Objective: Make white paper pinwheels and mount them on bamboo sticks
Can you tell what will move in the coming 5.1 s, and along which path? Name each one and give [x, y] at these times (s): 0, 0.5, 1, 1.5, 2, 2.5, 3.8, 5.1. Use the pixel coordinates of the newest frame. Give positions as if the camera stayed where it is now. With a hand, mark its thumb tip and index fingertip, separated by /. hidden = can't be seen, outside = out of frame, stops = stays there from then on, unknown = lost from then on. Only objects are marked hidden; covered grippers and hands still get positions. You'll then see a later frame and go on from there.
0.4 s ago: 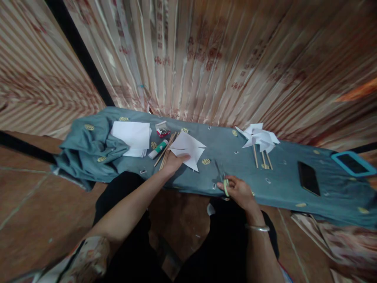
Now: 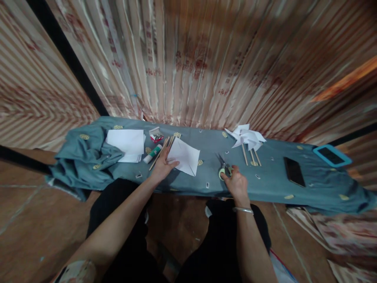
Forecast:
green and white glue stick: [155, 152] [155, 152] [153, 154] [158, 149] [194, 162] [197, 156] [201, 154] [203, 154]
white glue stick cap: [148, 159] [148, 159] [146, 160] [149, 157] [183, 167] [186, 161] [150, 150] [150, 150]
left hand: [180, 162]/[173, 147] [186, 187]/[185, 170] [148, 161]/[148, 153] [156, 158]/[156, 154] [189, 170]/[190, 168] [188, 164]/[187, 162] [172, 162]/[178, 157] [186, 180]/[190, 168]
right hand: [223, 172]/[232, 166] [226, 169]/[227, 167] [220, 169]/[220, 168] [213, 165]/[211, 164] [195, 165]/[194, 164] [197, 157]/[197, 159] [201, 152]/[201, 154] [201, 152]/[201, 155]

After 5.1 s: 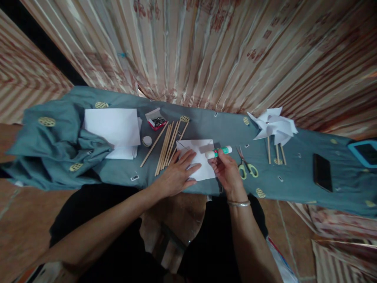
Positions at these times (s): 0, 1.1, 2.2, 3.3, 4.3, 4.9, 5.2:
green and white glue stick: [220, 153] [218, 153] [212, 153] [206, 152] [204, 154] [204, 156] [204, 158]
right hand: [218, 150]/[216, 154] [216, 151]/[216, 154] [204, 157]/[208, 155] [199, 157]/[203, 155] [198, 159]/[200, 155] [199, 162]/[200, 158] [199, 163]/[200, 158]

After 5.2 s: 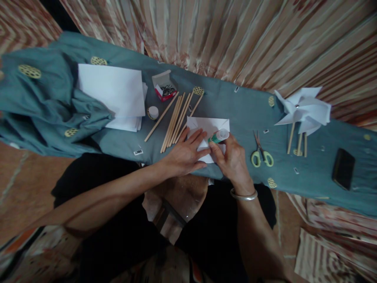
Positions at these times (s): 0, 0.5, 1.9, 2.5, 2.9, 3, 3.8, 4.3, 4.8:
green and white glue stick: [218, 137] [222, 137] [221, 128] [216, 132] [241, 135] [260, 135] [243, 136] [236, 138] [234, 141]
left hand: [205, 165]/[211, 151] [204, 165]/[212, 150] [204, 164]/[212, 151] [204, 165]/[211, 151] [204, 165]/[212, 151] [204, 165]/[212, 150] [175, 134]/[179, 119] [148, 119]/[154, 104] [158, 118]/[160, 107]
right hand: [211, 143]/[213, 138] [214, 143]/[216, 139] [212, 135]/[216, 134] [208, 138]/[212, 137] [230, 139]/[232, 136] [248, 136]/[248, 135] [240, 135]/[239, 135] [235, 136]/[235, 137] [230, 143]/[232, 138]

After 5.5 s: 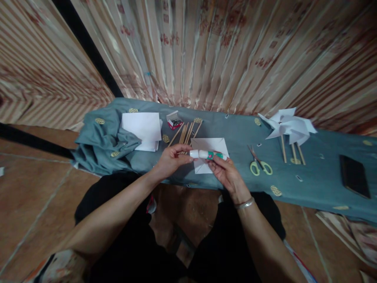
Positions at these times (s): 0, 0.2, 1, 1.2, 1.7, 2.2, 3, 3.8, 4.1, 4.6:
white paper square with diagonal cuts: [210, 153] [210, 153] [210, 153] [210, 153] [210, 153] [211, 154] [205, 148] [205, 142] [206, 146] [208, 148]
green and white glue stick: [214, 155] [214, 155] [196, 159] [170, 137] stops
white glue stick cap: [194, 153] [195, 155] [182, 160] [159, 142] [161, 144] stops
left hand: [195, 161]/[192, 151] [196, 160]/[193, 152] [188, 162]/[189, 156] [168, 145]/[167, 140] [167, 144]/[164, 135] [207, 177]/[209, 165] [200, 154]/[201, 157] [193, 145]/[195, 148] [198, 150]/[196, 150] [206, 162]/[209, 160]
right hand: [213, 157]/[214, 153] [212, 157]/[214, 153] [199, 162]/[201, 156] [216, 155]/[215, 150] [225, 161]/[221, 155] [224, 155]/[227, 148] [229, 149]/[227, 148] [215, 152]/[214, 152] stops

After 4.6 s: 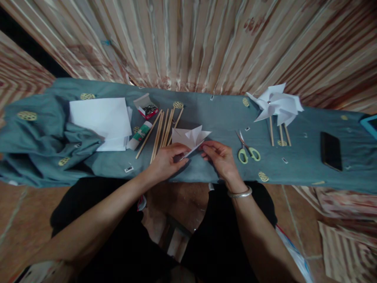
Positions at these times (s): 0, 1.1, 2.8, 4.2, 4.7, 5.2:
white paper square with diagonal cuts: [190, 141] [191, 145] [195, 148] [197, 151] stops
left hand: [188, 159]/[192, 155] [186, 164]/[196, 155] [186, 166]/[197, 157] [188, 166]/[197, 159] [188, 168]/[196, 159] [193, 176]/[199, 170]
right hand: [202, 147]/[200, 146] [197, 149]/[197, 155] unknown

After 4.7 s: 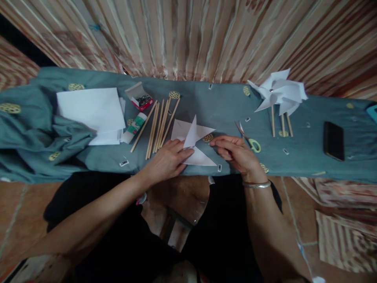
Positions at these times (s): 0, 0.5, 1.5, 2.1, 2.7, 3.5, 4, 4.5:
left hand: [185, 161]/[194, 152] [191, 169]/[196, 163] [191, 169]/[192, 165] [190, 165]/[190, 165] [189, 165]/[188, 168] [191, 166]/[194, 163] stops
right hand: [216, 142]/[213, 145] [231, 139]/[227, 137] [195, 148]/[192, 147] [205, 144]/[204, 143] [207, 162]/[204, 153] [200, 155]/[200, 155] stops

